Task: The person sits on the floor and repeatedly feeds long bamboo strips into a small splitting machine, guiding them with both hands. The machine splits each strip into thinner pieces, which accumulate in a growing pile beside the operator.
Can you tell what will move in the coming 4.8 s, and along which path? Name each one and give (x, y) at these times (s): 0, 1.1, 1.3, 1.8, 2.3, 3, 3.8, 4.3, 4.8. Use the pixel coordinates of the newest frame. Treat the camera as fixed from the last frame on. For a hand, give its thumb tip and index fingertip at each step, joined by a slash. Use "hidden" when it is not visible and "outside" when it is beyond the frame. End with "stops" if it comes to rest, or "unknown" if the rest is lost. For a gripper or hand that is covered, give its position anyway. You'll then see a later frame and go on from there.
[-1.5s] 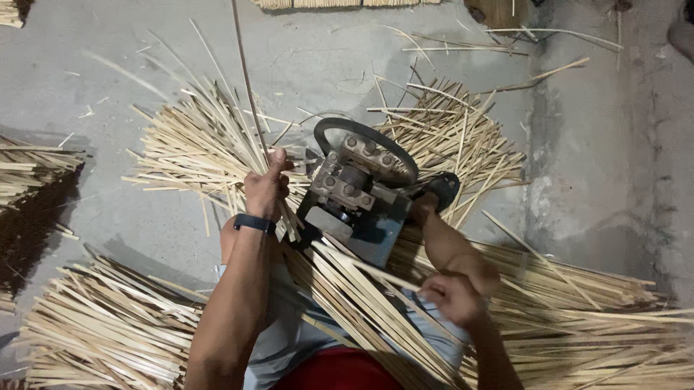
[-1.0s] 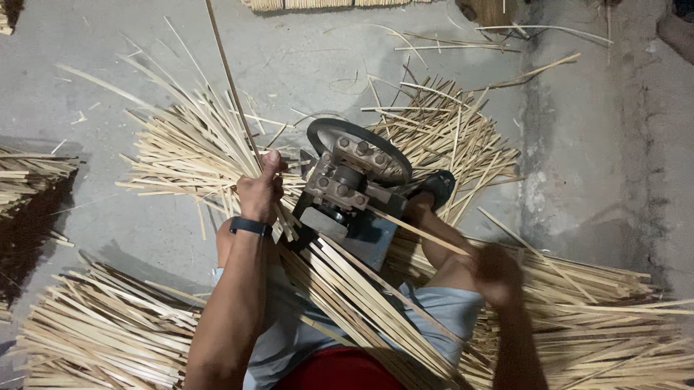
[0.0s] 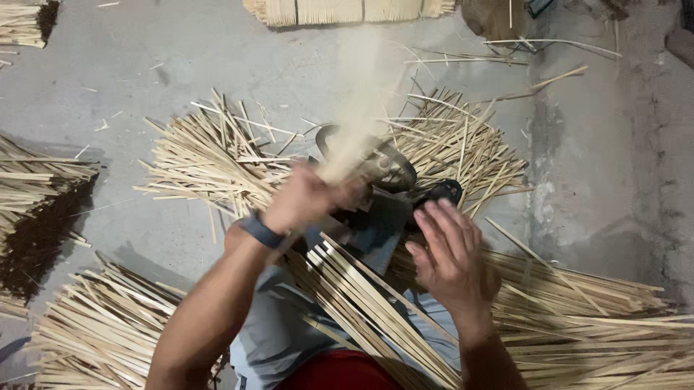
bunch of split bamboo strips: (349, 146) (242, 142) (240, 143) (240, 143) (236, 139) (470, 162) (235, 138) (247, 141) (240, 149)
bamboo strip: hidden hidden (379, 278) (424, 240) (223, 114) (538, 198) (428, 236) hidden hidden
left hand: (350, 188)/(349, 176) (283, 155)/(290, 168) (276, 156)/(287, 161) (285, 157)/(291, 169) (276, 146)/(284, 158) (442, 196)/(441, 185) (278, 149)/(283, 165) (285, 156)/(294, 169) (275, 159)/(285, 166)
right hand: (411, 243)/(422, 217) (413, 271)/(416, 272) (411, 299)/(411, 298) (445, 255)/(444, 248) (419, 245)/(422, 237) (480, 195)/(470, 181) (458, 256)/(465, 254) (407, 285)/(409, 279) (429, 282)/(427, 280)

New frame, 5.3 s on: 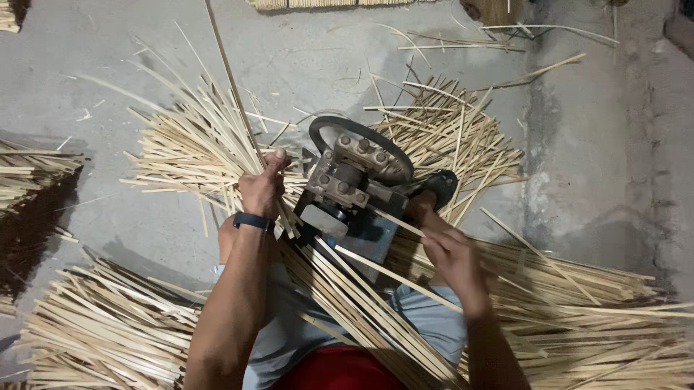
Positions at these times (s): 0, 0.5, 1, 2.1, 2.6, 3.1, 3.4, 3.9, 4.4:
bunch of split bamboo strips: (231, 135) (218, 129) (202, 126) (196, 117) (214, 123) (216, 126) (155, 97) (247, 103) (205, 110)
bamboo strip: (407, 225) (197, 103) hidden hidden hidden hidden hidden hidden hidden
bamboo strip: (396, 278) (389, 271) (416, 234) (218, 119) hidden hidden hidden hidden hidden
bamboo strip: hidden hidden hidden (371, 277) (428, 234) (227, 121) (256, 126) (315, 136) (427, 212)
left hand: (281, 152)/(286, 165) (266, 141)/(271, 146) (233, 132)/(247, 140) (247, 128)/(256, 131) (266, 140)/(268, 161) (267, 141)/(271, 147) (215, 99)/(223, 105) (323, 159)/(327, 157) (273, 142)/(281, 143)
right hand: (427, 242)/(427, 230) (406, 280)/(407, 274) (442, 251)/(443, 244) (395, 302)/(396, 303) (443, 247)/(446, 240) (419, 242)/(425, 228) (411, 247)/(413, 235) (386, 203)/(381, 181) (471, 243)/(467, 240)

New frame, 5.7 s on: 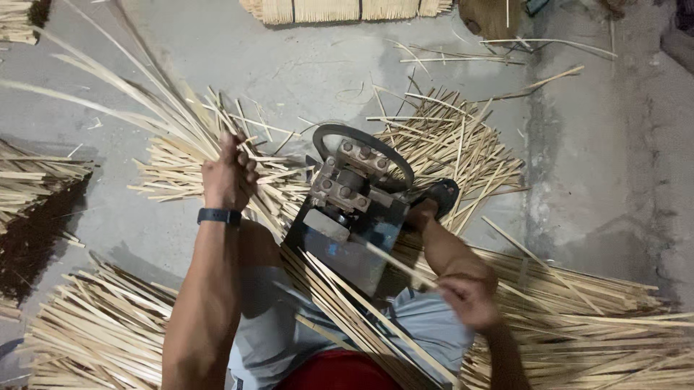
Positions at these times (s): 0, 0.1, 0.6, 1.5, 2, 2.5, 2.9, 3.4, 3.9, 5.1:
bunch of split bamboo strips: (193, 125) (200, 130) (232, 136) (268, 117) (193, 114) (220, 143) (206, 152) (230, 143) (221, 132) (322, 139)
bamboo strip: (410, 271) (424, 248) (397, 224) (336, 138) (433, 223) (404, 229) hidden hidden hidden hidden
bamboo strip: hidden hidden hidden hidden hidden hidden (374, 283) (415, 236) (212, 119) (355, 127)
left hand: (229, 132)/(246, 144) (244, 138)/(254, 154) (287, 157)/(289, 163) (322, 164)/(329, 162) (256, 147)/(267, 150) (257, 159)/(266, 167) (243, 162)/(255, 167) (280, 162)/(280, 168) (263, 140)/(273, 154) (360, 202)/(363, 194)
right hand: (436, 287)/(431, 281) (455, 273)/(452, 270) (420, 241)/(421, 231) (386, 223)/(383, 202) (474, 239)/(472, 237) (428, 249)/(433, 240) (399, 308)/(397, 309) (437, 252)/(439, 243) (422, 248)/(427, 242) (372, 247)/(360, 243)

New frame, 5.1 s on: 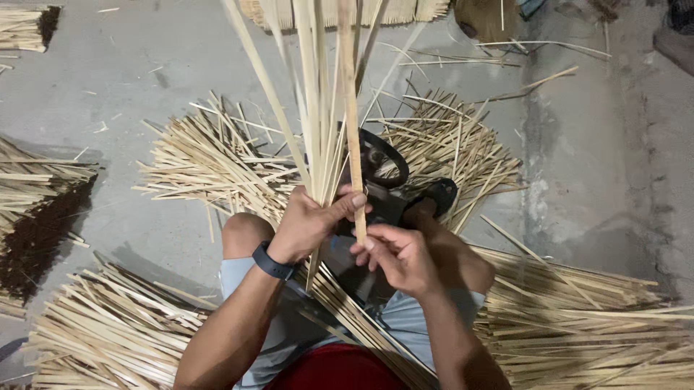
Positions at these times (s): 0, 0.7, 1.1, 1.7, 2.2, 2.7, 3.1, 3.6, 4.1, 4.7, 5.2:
bunch of split bamboo strips: (320, 135) (306, 131) (342, 155) (179, 116) (221, 135) (220, 141) (219, 153) (233, 145) (229, 140) (201, 136) (196, 136)
bundle of unsplit bamboo strips: (358, 323) (358, 323) (358, 323) (358, 323) (358, 323) (354, 314) (379, 290) stops
bamboo strip: (351, 125) (356, 120) (377, 156) (414, 225) (387, 216) hidden hidden hidden hidden hidden hidden
bamboo strip: hidden hidden hidden hidden hidden hidden (394, 271) (413, 235) (217, 116) (217, 105) hidden
bamboo strip: hidden hidden hidden hidden hidden hidden hidden hidden (386, 269) (434, 240) (204, 90)
left hand: (357, 196)/(361, 189) (363, 201)/(358, 196) (370, 238)/(356, 224) (230, 132)/(241, 162) (263, 156)/(268, 178) (252, 156)/(261, 169) (249, 162)/(258, 173) (277, 161)/(279, 167) (274, 149)/(278, 155) (233, 142)/(249, 145) (240, 145)/(244, 136)
right hand: (369, 242)/(358, 239) (363, 247)/(355, 244) (386, 238)/(390, 195) (431, 238)/(428, 227) (399, 226)/(405, 214) (362, 343)/(362, 328) (414, 282)/(412, 273) (441, 250)/(444, 249) (408, 278)/(411, 274) (496, 270)/(491, 269) (476, 262)/(482, 260)

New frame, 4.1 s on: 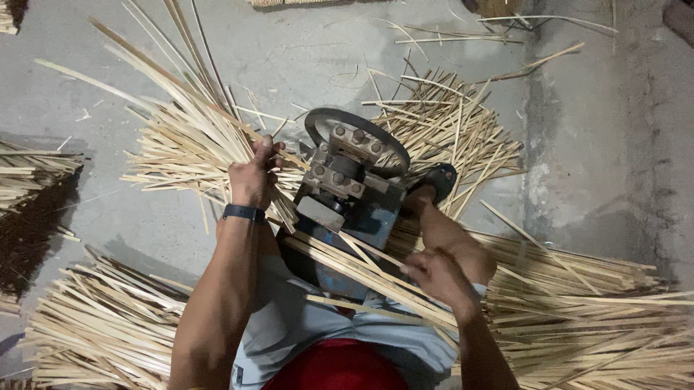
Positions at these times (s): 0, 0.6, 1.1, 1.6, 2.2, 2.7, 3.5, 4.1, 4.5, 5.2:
bunch of split bamboo strips: (220, 128) (190, 125) (184, 125) (190, 133) (203, 119) (190, 125) (214, 122) (171, 118) (189, 123) (189, 111)
bamboo strip: (385, 257) (433, 226) (190, 75) hidden hidden hidden hidden hidden hidden hidden
bamboo strip: hidden hidden hidden hidden (391, 273) (430, 257) (295, 160) hidden hidden hidden
bamboo strip: hidden hidden hidden hidden hidden hidden hidden (419, 263) (428, 224) (239, 119)
left hand: (267, 137)/(272, 142) (224, 131)/(241, 133) (232, 133)/(236, 124) (244, 142)/(241, 141) (249, 130)/(258, 132) (224, 131)/(244, 139) (268, 137)/(276, 139) (213, 129)/(228, 135) (219, 131)/(236, 142) (239, 119)/(251, 130)
right hand: (408, 266)/(411, 262) (495, 256)/(490, 255) (476, 249)/(482, 246) (456, 242)/(457, 242) (407, 282)/(405, 278) (502, 273)/(506, 277) (404, 296)/(405, 285) (474, 283)/(475, 280) (486, 259)/(492, 261) (422, 242)/(424, 236)

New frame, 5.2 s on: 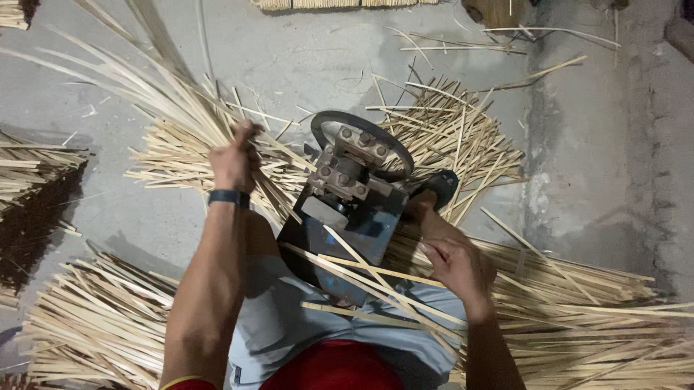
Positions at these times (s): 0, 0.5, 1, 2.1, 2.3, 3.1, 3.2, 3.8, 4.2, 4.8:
bunch of split bamboo strips: (195, 110) (357, 144) (234, 90) (171, 107) (195, 113) (215, 128) (215, 128) (218, 130) (204, 126) (220, 125)
bamboo strip: (244, 119) (362, 199) (430, 218) hidden hidden hidden hidden hidden hidden hidden
bamboo strip: (396, 273) (396, 273) (396, 273) (439, 243) (411, 225) hidden hidden hidden hidden hidden
bamboo strip: hidden hidden hidden hidden hidden (388, 265) (388, 260) (404, 224) hidden hidden
bamboo strip: hidden hidden hidden hidden hidden (381, 263) (387, 266) (392, 269) (381, 263) (422, 230)
bamboo strip: hidden hidden hidden hidden hidden (367, 260) (376, 272) (373, 276) stops
left hand: (244, 119)/(256, 131) (354, 200)/(360, 187) (281, 133)/(289, 143) (215, 108)/(233, 121) (231, 120)/(240, 140) (248, 134)/(260, 154) (246, 134)/(259, 153) (252, 138)/(258, 157) (242, 140)/(253, 148) (261, 141)/(262, 160)
right hand: (421, 247)/(424, 241) (399, 220)/(409, 193) (479, 248)/(480, 250) (465, 258)/(471, 264) (443, 243)/(446, 240) (413, 281)/(412, 276) (426, 276)/(423, 271) (436, 246)/(441, 239) (402, 277)/(403, 271) (410, 236)/(409, 224)

